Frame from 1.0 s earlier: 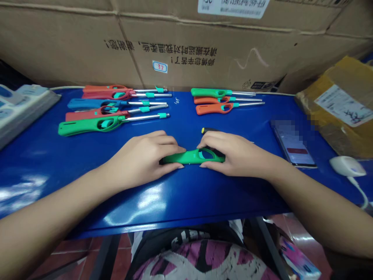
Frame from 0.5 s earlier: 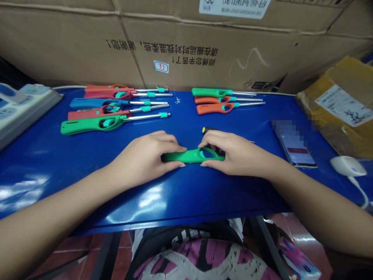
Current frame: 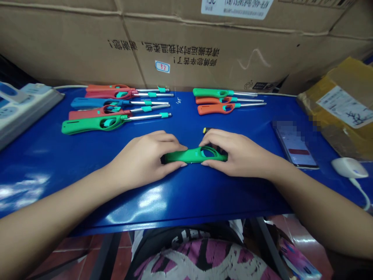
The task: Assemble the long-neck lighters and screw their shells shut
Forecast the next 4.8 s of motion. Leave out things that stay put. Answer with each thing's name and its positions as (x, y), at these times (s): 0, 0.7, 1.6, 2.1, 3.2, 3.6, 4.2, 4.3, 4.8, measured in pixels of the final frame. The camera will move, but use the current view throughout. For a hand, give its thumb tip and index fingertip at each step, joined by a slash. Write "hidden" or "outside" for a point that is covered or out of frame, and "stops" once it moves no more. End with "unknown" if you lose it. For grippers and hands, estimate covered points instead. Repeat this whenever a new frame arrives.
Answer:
left hand: (185, 163)/(188, 154) (185, 164)/(188, 155) (186, 161)/(189, 152) (186, 163)/(189, 153) (185, 162)/(188, 153) (185, 162)/(187, 154) (186, 162)/(187, 151) (187, 163)/(188, 151) (184, 156)/(187, 146)

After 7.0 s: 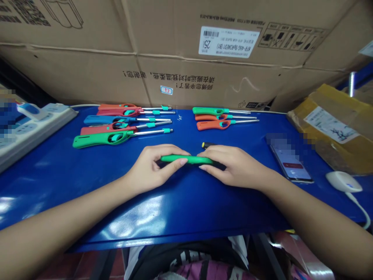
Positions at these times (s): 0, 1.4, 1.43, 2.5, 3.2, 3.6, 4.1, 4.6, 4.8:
green long-neck lighter: (191, 159) (188, 151) (188, 151) (191, 163) (197, 124) (208, 120) (211, 120) stops
green long-neck lighter: (108, 139) (108, 139) (108, 139) (108, 139) (108, 139) (114, 136) (127, 135) (175, 170) (185, 174)
black and yellow screwdriver: (206, 145) (206, 145) (206, 145) (206, 145) (206, 145) (206, 145) (211, 138) (217, 136) (220, 136)
left hand: (186, 160)/(189, 157) (182, 145)/(174, 157) (182, 145)/(175, 157) (190, 157)/(177, 171) (154, 130)/(147, 141) (129, 142)/(136, 134) (117, 142)/(132, 135) (171, 182)/(186, 146) (163, 189)/(173, 163)
right hand: (204, 167)/(197, 161) (210, 156)/(206, 154) (210, 156)/(206, 154) (193, 168)/(194, 153) (193, 133)/(202, 125) (209, 124)/(211, 116) (209, 134)/(215, 134) (208, 136)/(207, 135) (194, 183)/(194, 162)

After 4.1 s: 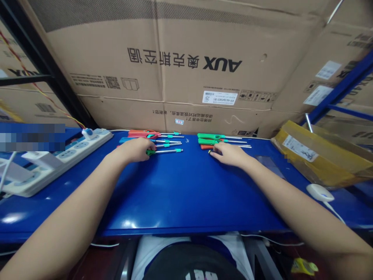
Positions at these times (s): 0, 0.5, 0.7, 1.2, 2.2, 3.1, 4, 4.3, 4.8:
green long-neck lighter: (147, 152) (186, 178) (193, 182) (195, 172) (196, 179) (199, 178) stops
metal lighter neck with wires: hidden hidden hidden hidden (222, 174) (204, 171) (202, 173) (208, 175) (207, 173)
clear fuel tank: hidden hidden hidden hidden (188, 178) (194, 175) (194, 171) (189, 165) (197, 163)
black and yellow screwdriver: (212, 153) (216, 152) (219, 150) stops
left hand: (144, 156)/(154, 152) (186, 182)/(195, 158) (179, 189)/(185, 172) (186, 177)/(188, 172) (192, 161)/(191, 162) (193, 174)/(193, 170) (195, 176)/(193, 178) (190, 169)/(188, 170) (194, 182)/(195, 173)
right hand: (211, 152)/(215, 153) (210, 153)/(209, 153) (201, 185)/(200, 171) (202, 180)/(201, 171) (205, 166)/(207, 160) (210, 171)/(210, 169) (208, 177)/(211, 182) (209, 175)/(207, 173) (217, 179)/(212, 178)

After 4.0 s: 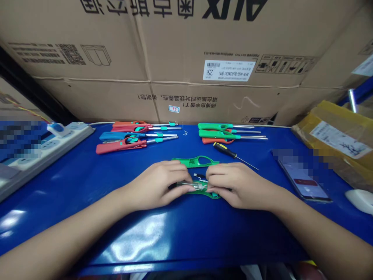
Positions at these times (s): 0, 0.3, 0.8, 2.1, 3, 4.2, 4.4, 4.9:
green long-neck lighter: (199, 190) (199, 188) (202, 187) (196, 188) (204, 197) stops
green lighter shell half: (195, 162) (195, 162) (195, 162) (195, 162) (189, 154) (198, 167) (198, 167) (198, 175)
metal lighter neck with wires: (203, 178) (212, 180) (210, 178) (217, 174) (212, 193) (210, 169) (213, 164) (213, 171)
clear fuel tank: (190, 185) (184, 174) (194, 173) (194, 173) (194, 173) hidden hidden (191, 164)
teal plastic trigger: (213, 192) (213, 192) (217, 190) (222, 175) hidden hidden hidden (220, 160)
left hand: (193, 188)/(191, 188) (187, 175)/(185, 175) (193, 193)/(194, 179) (189, 195)/(191, 185) (174, 156)/(172, 154) (180, 188)/(184, 188) (183, 183)/(182, 185) (185, 176)/(187, 169)
right hand: (211, 187)/(216, 193) (212, 184)/(210, 179) (224, 188)/(217, 186) (231, 180)/(232, 179) (223, 193)/(220, 193) (216, 172)/(216, 169) (218, 168)/(220, 165) (218, 175)/(219, 174)

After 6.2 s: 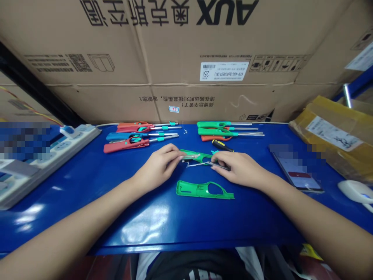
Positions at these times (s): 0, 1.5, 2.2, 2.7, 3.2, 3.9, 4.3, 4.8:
green long-neck lighter: (202, 190) (205, 186) (196, 175) (196, 181) stops
metal lighter neck with wires: (209, 163) (219, 175) (221, 177) (221, 177) (221, 178) (219, 167) (220, 178) (220, 178)
clear fuel tank: (188, 157) (196, 170) stops
left hand: (182, 158)/(188, 157) (195, 190)/(196, 168) (191, 181)/(195, 172) (189, 189)/(195, 178) (188, 188)/(193, 180) (187, 188)/(191, 180) stops
right hand: (214, 168)/(214, 165) (226, 180)/(227, 178) (226, 179)/(228, 179) (226, 180)/(226, 180) (227, 180)/(226, 180) (227, 169)/(225, 169) (226, 178)/(226, 180) (226, 180)/(227, 182)

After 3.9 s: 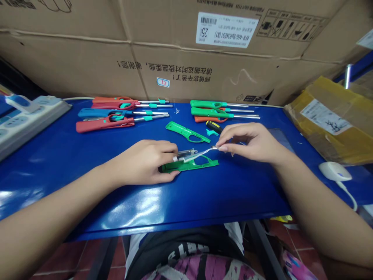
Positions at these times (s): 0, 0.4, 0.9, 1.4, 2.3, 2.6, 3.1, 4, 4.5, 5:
metal lighter neck with wires: (212, 149) (213, 160) (212, 161) (212, 161) (205, 164) (205, 162) (203, 164) (204, 165) (204, 165) (201, 164)
left hand: (177, 171)/(181, 163) (176, 170)/(181, 163) (176, 169)/(180, 163) (176, 169)/(179, 164) (177, 169)/(182, 162) (182, 173)/(185, 160) (184, 164)/(184, 163) (190, 159)/(190, 157) (190, 157)/(190, 156) (189, 157)/(188, 155)
right hand: (221, 151)/(219, 151) (219, 161)/(218, 163) (219, 162)/(219, 165) (217, 162)/(219, 165) (209, 164)/(208, 165) (206, 165)/(202, 163) (206, 166)/(201, 167) (204, 168)/(200, 166) (206, 172)/(202, 166) (204, 171)/(198, 167)

